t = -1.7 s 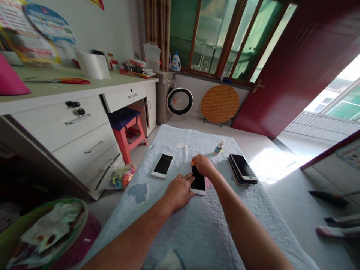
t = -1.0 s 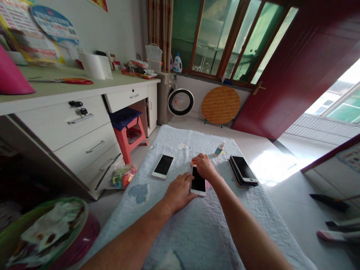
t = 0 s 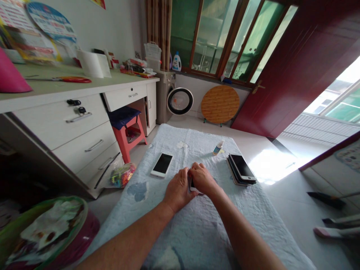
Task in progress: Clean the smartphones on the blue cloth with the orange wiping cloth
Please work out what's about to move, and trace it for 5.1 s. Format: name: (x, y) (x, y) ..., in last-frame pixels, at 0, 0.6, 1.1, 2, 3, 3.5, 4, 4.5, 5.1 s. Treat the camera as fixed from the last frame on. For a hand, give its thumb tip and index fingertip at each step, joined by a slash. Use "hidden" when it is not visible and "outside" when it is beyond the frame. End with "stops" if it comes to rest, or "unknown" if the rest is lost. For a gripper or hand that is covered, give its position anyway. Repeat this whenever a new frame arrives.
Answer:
rose-gold smartphone with white front: (195, 182) (199, 176) stops
orange wiping cloth: hidden hidden (207, 193) (198, 189) (196, 184) (200, 186) (202, 170) (196, 181) (203, 170)
left hand: (195, 192)/(190, 170) (192, 188)/(195, 171) (193, 191)/(198, 178) (191, 183)/(197, 179) (195, 189)/(197, 175) (195, 190)/(197, 178) stops
right hand: (191, 177)/(189, 178) (193, 189)/(189, 192) (208, 196)/(206, 193) (198, 190)/(198, 190) (197, 187)/(193, 190) (205, 191)/(199, 192) (204, 173)/(200, 175) (199, 185)/(191, 187) (206, 171)/(201, 171)

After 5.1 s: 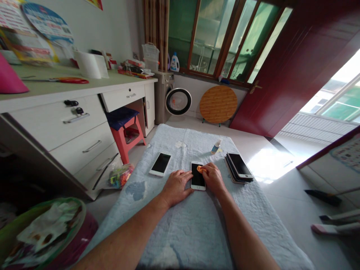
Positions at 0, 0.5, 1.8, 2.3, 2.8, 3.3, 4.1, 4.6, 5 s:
orange wiping cloth: (201, 169) (194, 166) (201, 172) (195, 164) (196, 162) (207, 169) (208, 180) (207, 179) (203, 176)
left hand: (193, 190)/(195, 176) (194, 189)/(198, 180) (193, 189)/(197, 181) (193, 190)/(198, 182) (193, 189)/(197, 181) (193, 190)/(197, 181) (195, 192)/(196, 177) (196, 193)/(195, 177) (199, 195)/(195, 174)
right hand: (204, 170)/(199, 170) (197, 169)/(191, 168) (204, 173)/(198, 173) (197, 165)/(192, 166) (199, 164)/(194, 164) (209, 169)/(205, 170) (209, 177)/(204, 177) (209, 175)/(204, 173) (206, 173)/(201, 167)

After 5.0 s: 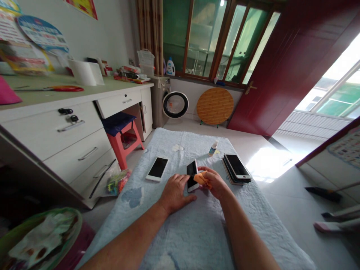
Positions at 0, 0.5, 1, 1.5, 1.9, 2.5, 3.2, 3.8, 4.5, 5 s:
rose-gold smartphone with white front: (192, 175) (186, 173) (188, 177) (190, 180) stops
orange wiping cloth: (200, 179) (196, 182) (199, 171) (195, 172) (195, 173) (193, 177) (192, 179) (192, 181) (192, 175) (192, 181)
left hand: (197, 198)/(192, 177) (187, 184)/(185, 165) (186, 185)/(187, 168) (187, 191)/(189, 171) (192, 197)/(189, 174) (191, 198)/(188, 178) (190, 198)/(188, 174) (190, 199)/(191, 176) (190, 198)/(190, 187) (192, 199)/(191, 183)
right hand: (203, 176)/(198, 170) (197, 179)/(191, 172) (199, 170)/(198, 168) (198, 173)/(194, 171) (196, 175)/(190, 175) (197, 180)/(190, 179) (194, 182)/(189, 182) (193, 183)/(187, 184) (194, 177)/(188, 175) (194, 183)/(188, 182)

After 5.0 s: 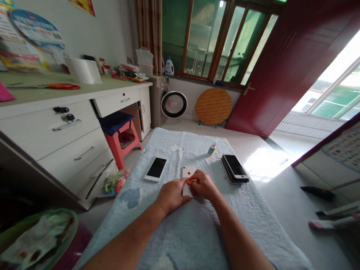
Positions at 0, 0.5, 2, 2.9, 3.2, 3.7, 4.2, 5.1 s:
orange wiping cloth: (191, 181) (191, 182) (195, 181) (196, 193) (195, 183) (194, 169) (187, 166) (190, 167)
right hand: (192, 183)/(187, 183) (192, 183)/(187, 184) (197, 181)/(192, 184) (199, 194)/(196, 201) (197, 182)/(194, 188) (194, 169)/(192, 172) (187, 167)/(185, 170) (191, 167)/(190, 169)

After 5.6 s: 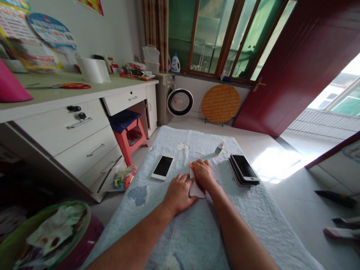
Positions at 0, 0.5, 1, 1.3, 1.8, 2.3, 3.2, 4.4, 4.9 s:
orange wiping cloth: (192, 165) (202, 170) (203, 181) (204, 196) (202, 178) (191, 165) (190, 167) stops
left hand: (199, 198)/(196, 183) (199, 198)/(196, 182) (199, 198)/(195, 183) (198, 197)/(195, 183) (199, 198)/(195, 182) (199, 199)/(196, 182) (197, 197)/(190, 165) (198, 198)/(191, 166) (198, 197)/(192, 168)
right hand: (193, 167)/(191, 168) (202, 168)/(201, 171) (205, 181)/(203, 184) (206, 195)/(203, 200) (203, 178)/(201, 180) (192, 166)/(189, 167) (190, 169)/(187, 172) (195, 171)/(192, 174) (192, 168)/(190, 171)

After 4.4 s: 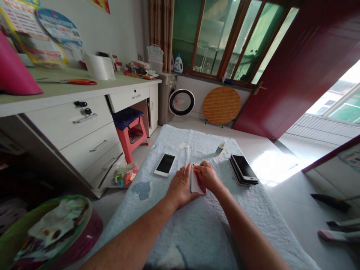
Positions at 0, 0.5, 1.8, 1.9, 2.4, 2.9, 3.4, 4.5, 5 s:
orange wiping cloth: (196, 168) (194, 166) (199, 169) (199, 169) (195, 180) (197, 171) hidden (192, 190) (195, 196)
left hand: (199, 195)/(194, 164) (199, 194)/(194, 166) (199, 195)/(196, 180) (199, 195)/(196, 180) (197, 193)/(195, 172) (197, 194)/(196, 170) (196, 192)/(196, 167) (191, 183)/(198, 178) (191, 185)/(197, 179)
right hand: (197, 170)/(194, 172) (194, 167)/(192, 169) (199, 170)/(197, 174) (198, 170)/(196, 173) (197, 182)/(190, 184) (197, 171)/(194, 172) (194, 181)/(189, 183) (195, 197)/(191, 201) (197, 199)/(195, 204)

